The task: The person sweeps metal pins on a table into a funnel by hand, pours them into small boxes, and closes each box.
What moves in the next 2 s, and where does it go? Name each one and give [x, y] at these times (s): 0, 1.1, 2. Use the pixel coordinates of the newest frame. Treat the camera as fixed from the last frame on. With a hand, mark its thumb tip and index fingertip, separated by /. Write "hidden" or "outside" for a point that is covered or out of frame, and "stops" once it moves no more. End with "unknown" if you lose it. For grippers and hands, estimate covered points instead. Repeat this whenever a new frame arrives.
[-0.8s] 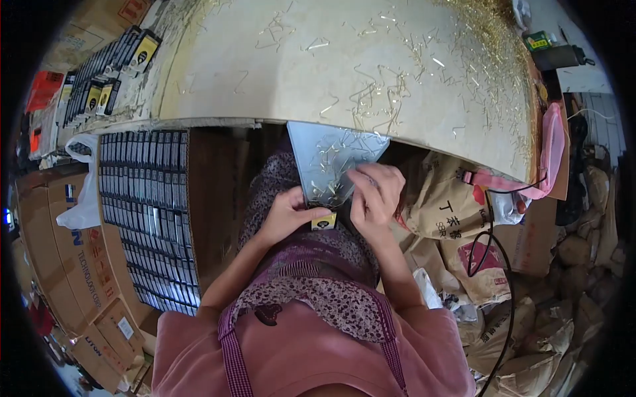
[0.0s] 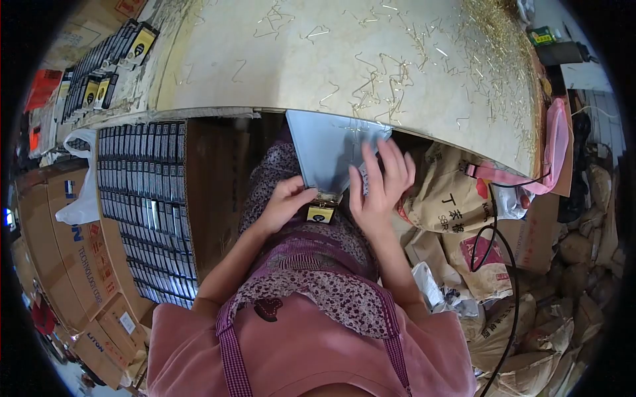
left hand: [334, 192]/[341, 185] [327, 226]/[337, 214] [331, 215]/[338, 197]
right hand: [370, 172]/[384, 148] [345, 221]/[337, 208] [352, 205]/[352, 196]

